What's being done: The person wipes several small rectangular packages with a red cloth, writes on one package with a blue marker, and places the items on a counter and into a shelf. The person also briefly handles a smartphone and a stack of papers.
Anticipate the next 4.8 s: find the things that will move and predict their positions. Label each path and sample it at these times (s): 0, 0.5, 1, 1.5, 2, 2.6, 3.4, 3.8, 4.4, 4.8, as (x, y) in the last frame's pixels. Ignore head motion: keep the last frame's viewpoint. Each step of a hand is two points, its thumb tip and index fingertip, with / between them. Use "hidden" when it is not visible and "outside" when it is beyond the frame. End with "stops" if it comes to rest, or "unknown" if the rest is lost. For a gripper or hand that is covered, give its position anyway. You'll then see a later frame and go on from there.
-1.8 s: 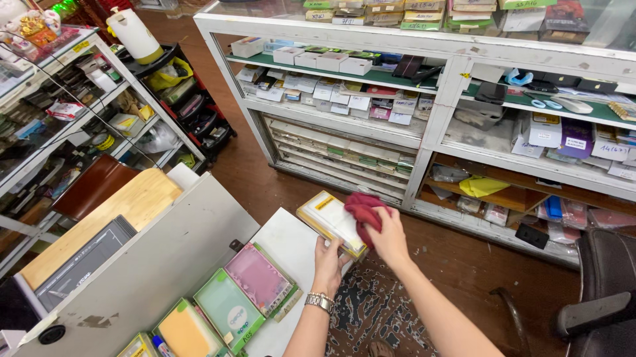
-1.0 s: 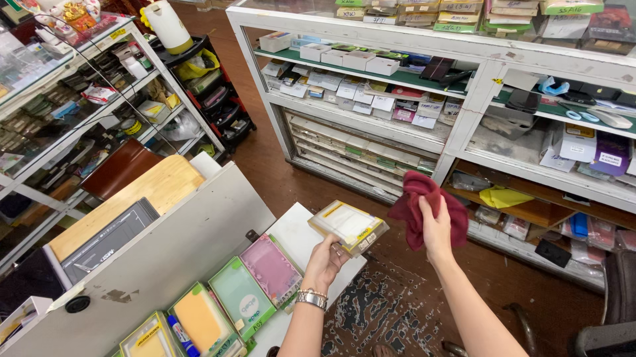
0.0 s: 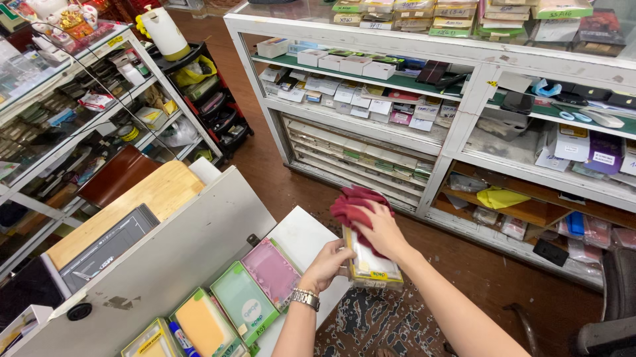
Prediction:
yellow and white phone case package: (371, 253) (367, 259) (369, 263) (367, 268) (366, 255) (365, 240) (372, 230) (350, 242) (314, 220) (321, 233)
red cloth: (358, 207) (384, 218) (372, 212) (394, 220) (406, 226) (398, 249) (406, 240) (381, 230) (335, 236) (381, 241)
left hand: (354, 253)/(359, 246) (360, 263)/(358, 248) (364, 265)/(362, 245) (364, 268)/(363, 250) (357, 254)/(359, 242) (356, 234)/(359, 224) (326, 220)/(348, 224) (322, 215)/(353, 212) (309, 222)/(335, 217) (288, 224)/(309, 213)
right hand: (358, 227)/(356, 209) (379, 216)/(382, 208) (373, 210)/(382, 198) (386, 202)/(390, 198) (406, 209)/(400, 212) (384, 233)/(373, 234) (391, 224)/(380, 223) (365, 229)/(371, 228) (340, 255)/(342, 241) (361, 252)/(364, 229)

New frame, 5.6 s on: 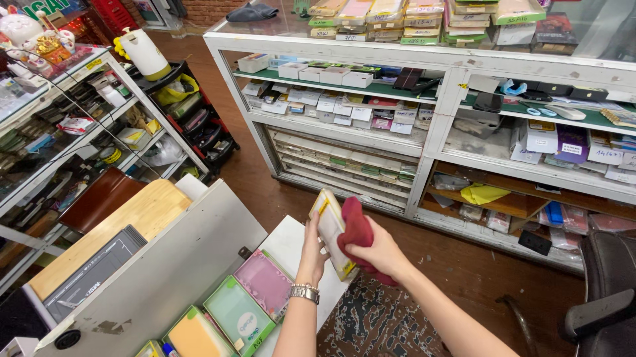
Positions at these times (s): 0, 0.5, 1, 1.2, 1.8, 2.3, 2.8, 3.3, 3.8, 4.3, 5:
yellow and white phone case package: (333, 234) (347, 250) (324, 238) (323, 233) (330, 239) (310, 213) (341, 242) (349, 253) (347, 247) (311, 215) (301, 233)
red cloth: (357, 231) (380, 224) (363, 242) (346, 235) (354, 234) (343, 226) (378, 208) (378, 202) (365, 202) (336, 222) (337, 240)
left hand: (314, 219)/(310, 221) (325, 225)/(350, 225) (298, 221)/(324, 219) (315, 220)/(335, 215) (307, 223)/(310, 223) (301, 224)/(322, 218) (331, 238)/(330, 226) (342, 249)/(340, 233) (342, 240)/(342, 228) (309, 219)/(314, 211) (287, 226)/(291, 221)
right hand: (347, 247)/(349, 223) (376, 211)/(378, 208) (362, 238)/(363, 227) (341, 239)/(341, 230) (338, 241)/(337, 227) (324, 244)/(334, 219) (365, 203)/(371, 195) (371, 191)/(374, 183) (357, 195)/(365, 183) (329, 249)/(330, 223) (348, 265)/(339, 241)

